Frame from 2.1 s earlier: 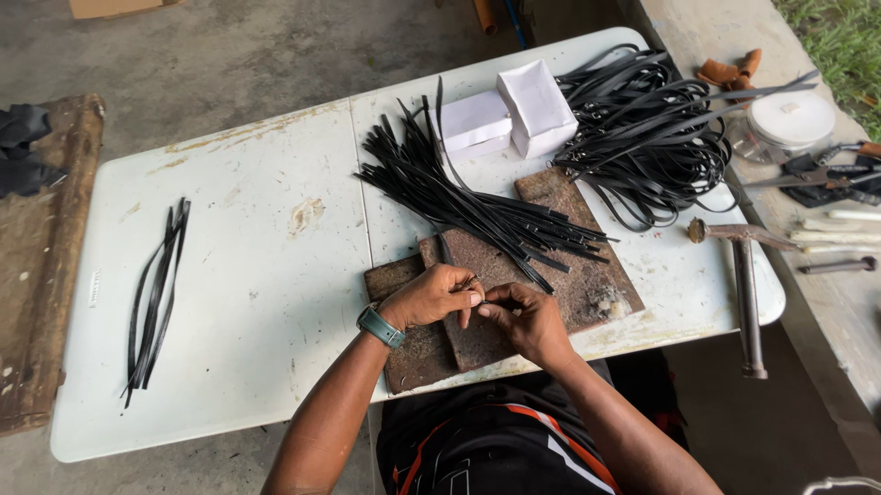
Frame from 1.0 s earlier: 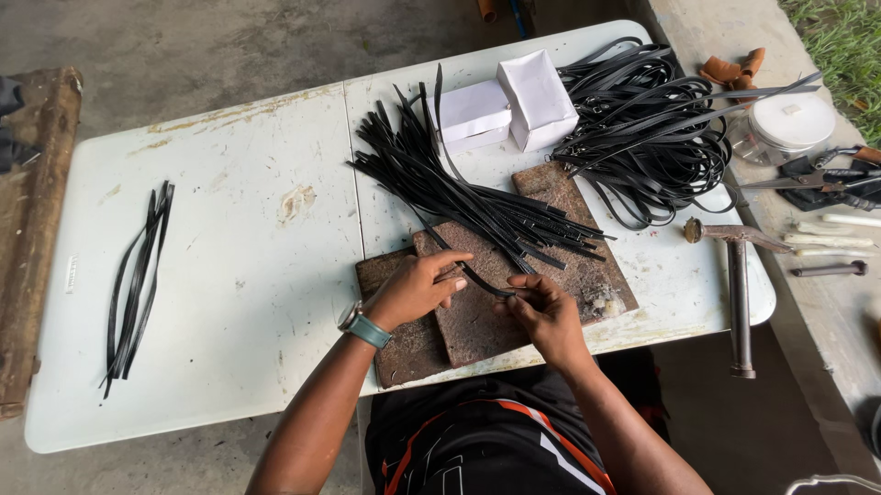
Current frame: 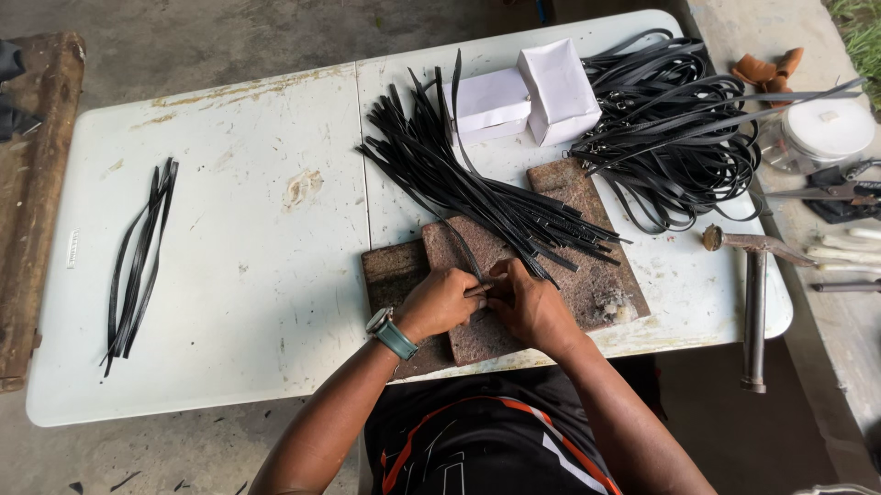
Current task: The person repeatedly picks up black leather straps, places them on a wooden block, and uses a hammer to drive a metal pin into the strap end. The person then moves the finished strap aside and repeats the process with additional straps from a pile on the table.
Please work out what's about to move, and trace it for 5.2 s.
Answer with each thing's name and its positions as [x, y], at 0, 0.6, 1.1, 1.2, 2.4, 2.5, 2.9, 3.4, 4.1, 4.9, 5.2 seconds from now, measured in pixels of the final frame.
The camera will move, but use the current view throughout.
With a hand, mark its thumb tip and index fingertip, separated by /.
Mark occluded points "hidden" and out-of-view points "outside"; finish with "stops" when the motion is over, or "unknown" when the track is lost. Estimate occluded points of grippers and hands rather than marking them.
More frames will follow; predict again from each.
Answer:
metal hammer: [756, 292] [756, 292] [756, 292] [756, 292] [756, 292] [756, 292] [756, 292] [756, 292] [756, 292] [753, 271] [754, 289]
metal punch pin: [476, 289] [481, 297] [490, 280] [486, 276] [472, 264] [473, 264] [469, 268] [473, 261] [481, 253] stops
black leather strap: [467, 254] [470, 254] [466, 241] [465, 240] [461, 237] [459, 237] [461, 239] [454, 235] stops
left hand: [484, 301]/[476, 305] [486, 301]/[478, 299] [486, 285]/[475, 288] [484, 282]/[472, 290] [484, 270]/[482, 265] [483, 271]/[480, 265] [483, 277]/[477, 275] [486, 279]/[479, 277] [490, 270]/[483, 270] stops
right hand: [493, 301]/[499, 272] [484, 346]/[489, 309] [484, 344]/[489, 302] [484, 344]/[490, 300] [482, 341]/[492, 293] [481, 342]/[491, 294] [483, 338]/[490, 293] [509, 296]/[506, 285] [491, 272]/[491, 262] [721, 288]/[770, 273] [738, 298]/[762, 298]

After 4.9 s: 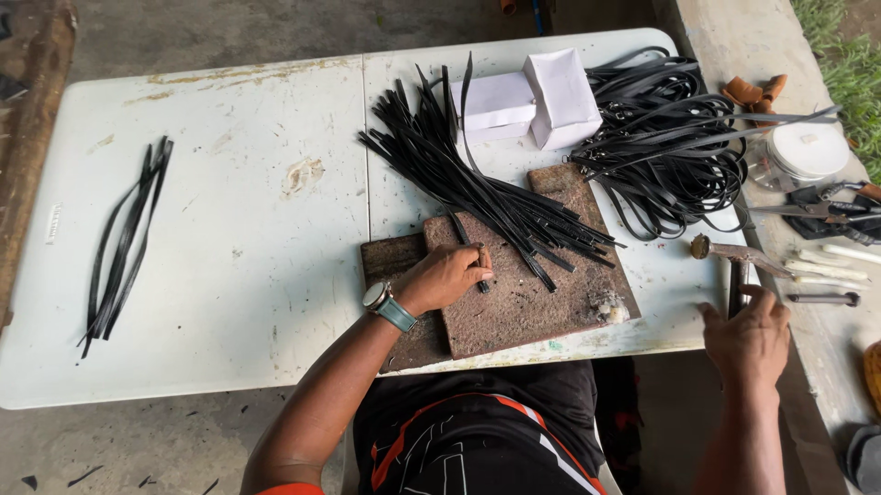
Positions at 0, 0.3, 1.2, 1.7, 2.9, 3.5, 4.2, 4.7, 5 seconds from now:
metal hammer: [739, 289] [740, 306] [643, 248] [593, 265] [693, 315] stops
metal punch pin: [482, 260] [481, 259] [493, 291] [495, 279] [377, 269] [365, 268] [450, 302] [398, 298] [391, 294]
black leather strap: [461, 232] [461, 238] [477, 265] [471, 252] [440, 241] [399, 231] [406, 228] stops
left hand: [492, 270]/[481, 275] [491, 273]/[479, 275] [496, 297]/[490, 300] [491, 290]/[491, 287] [395, 276]/[391, 272] [379, 272]/[376, 276] [478, 303]/[471, 287] [444, 288]/[447, 281] [435, 287]/[438, 281]
right hand: [708, 303]/[754, 291] [724, 314]/[746, 315] [600, 270]/[602, 272] [645, 255]/[648, 237] [571, 314]/[558, 302] [421, 324]/[424, 288] [497, 291]/[500, 276] [478, 307]/[481, 272] [549, 273]/[556, 251]

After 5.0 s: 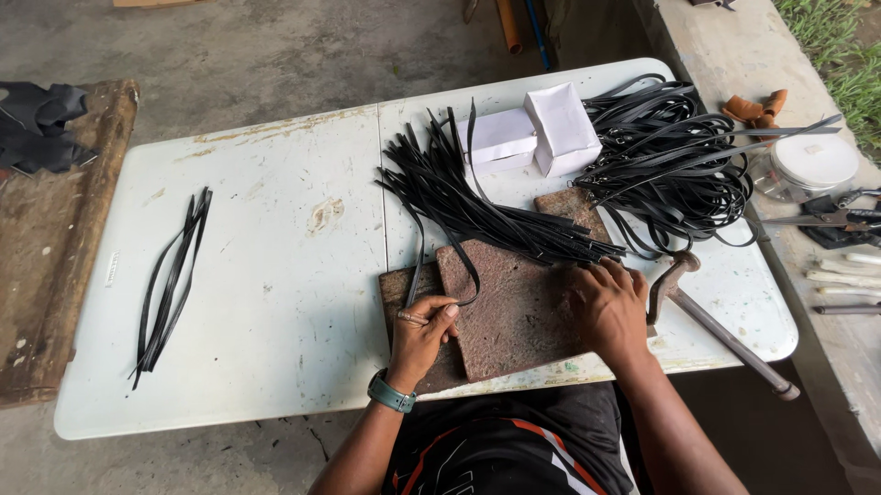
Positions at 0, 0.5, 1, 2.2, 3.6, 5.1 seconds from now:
metal hammer: [712, 325] [712, 325] [712, 325] [712, 325] [712, 325] [717, 218]
metal punch pin: [413, 318] [425, 326] [477, 324] [442, 266] [478, 284] [492, 300]
left hand: [455, 310]/[458, 304] [467, 323]/[471, 323] [485, 315]/[480, 313] [454, 275]/[455, 274] [489, 299]/[484, 292] [494, 305]/[487, 311]
right hand: [566, 292]/[571, 270] [478, 318]/[472, 298] [485, 317]/[480, 303] [489, 348]/[486, 308] [512, 361]/[504, 326] [594, 268]/[583, 257]

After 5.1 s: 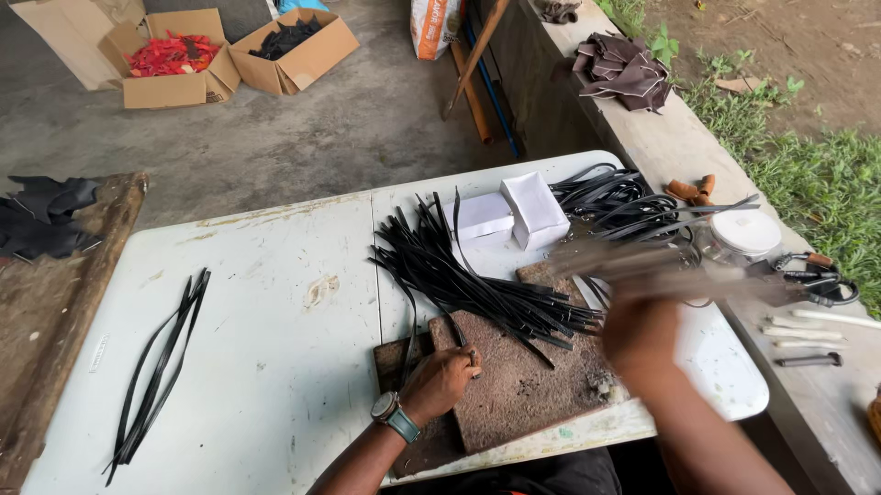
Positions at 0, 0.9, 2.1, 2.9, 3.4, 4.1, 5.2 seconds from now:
metal hammer: [661, 275] [654, 368] [673, 371] stops
metal punch pin: [472, 359] [375, 346] [359, 363] [426, 387] [469, 381] [456, 340] hidden
black leather strap: [452, 325] [410, 318] [417, 331] [406, 310] stops
left hand: [474, 364]/[468, 371] [396, 353]/[398, 348] [372, 369]/[374, 368] [465, 376]/[469, 366] [477, 367]/[473, 373] [470, 346]/[468, 355] [469, 350]/[452, 345]
right hand: [562, 324]/[552, 313] [640, 373]/[635, 346] [535, 357]/[546, 346] [480, 375]/[479, 356] [489, 362]/[489, 349] [482, 398]/[479, 357] [487, 402]/[482, 365]

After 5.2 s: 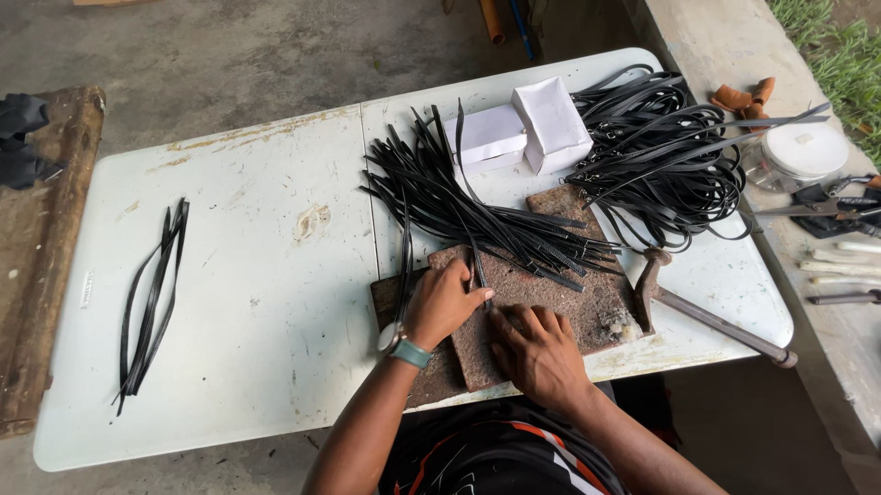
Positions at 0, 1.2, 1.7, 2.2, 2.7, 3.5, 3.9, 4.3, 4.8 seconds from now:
metal punch pin: hidden hidden hidden [477, 328] [474, 282] [445, 292] [472, 281] [479, 285] [482, 280]
black leather strap: [476, 258] [445, 259] [485, 265] [477, 265] [476, 260] [479, 270] [480, 263] [480, 259] [477, 255]
left hand: [481, 293]/[462, 288] [454, 291]/[442, 292] [445, 302]/[441, 299] [486, 325]/[480, 323] [475, 293]/[467, 312] [454, 293]/[448, 290] [485, 287]/[478, 282] [493, 293]/[483, 286] [491, 293]/[484, 294]
right hand: [498, 348]/[494, 311] [505, 326]/[496, 301] [493, 321]/[491, 311] [490, 328]/[488, 314] [500, 348]/[496, 315] [487, 353]/[486, 308] [489, 354]/[488, 307] [501, 362]/[494, 321] [671, 318]/[692, 296]

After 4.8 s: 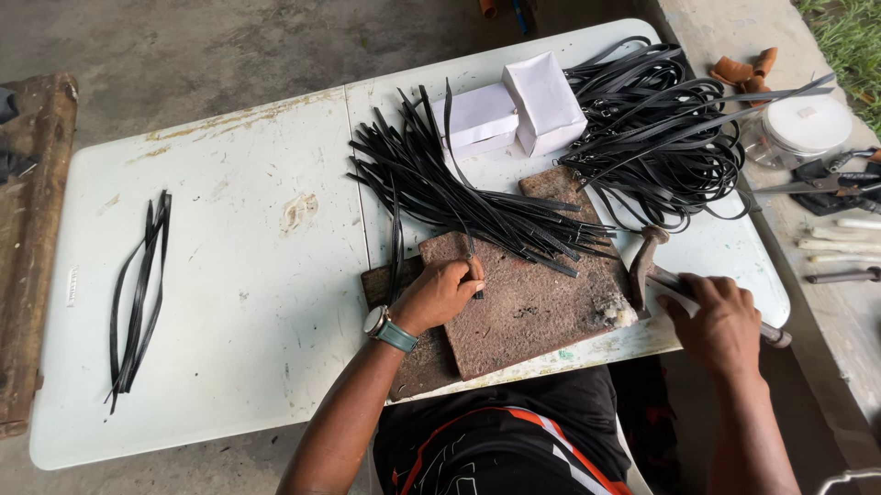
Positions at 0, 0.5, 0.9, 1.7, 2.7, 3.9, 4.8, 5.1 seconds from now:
metal hammer: [692, 293] [790, 242] [608, 221] [738, 271] [602, 250] [698, 301] stops
metal punch pin: [474, 268] [480, 278] [476, 283] [426, 261] [447, 264] [370, 313] [475, 326] [474, 316]
black leather strap: [468, 242] [470, 247] [462, 246] [450, 231] [448, 232] [392, 225] stops
left hand: [483, 281]/[475, 282] [490, 289]/[481, 290] [481, 285]/[474, 284] [432, 265]/[431, 258] [463, 273]/[464, 274] [384, 313]/[388, 305] [494, 307]/[480, 289] [488, 301]/[483, 295]
right hand: [665, 302]/[686, 279] [741, 263]/[770, 269] [612, 236]/[619, 227] [726, 286]/[748, 276] [596, 273]/[610, 265] [499, 258]/[509, 248] [498, 290]/[498, 267] [496, 298]/[496, 269]

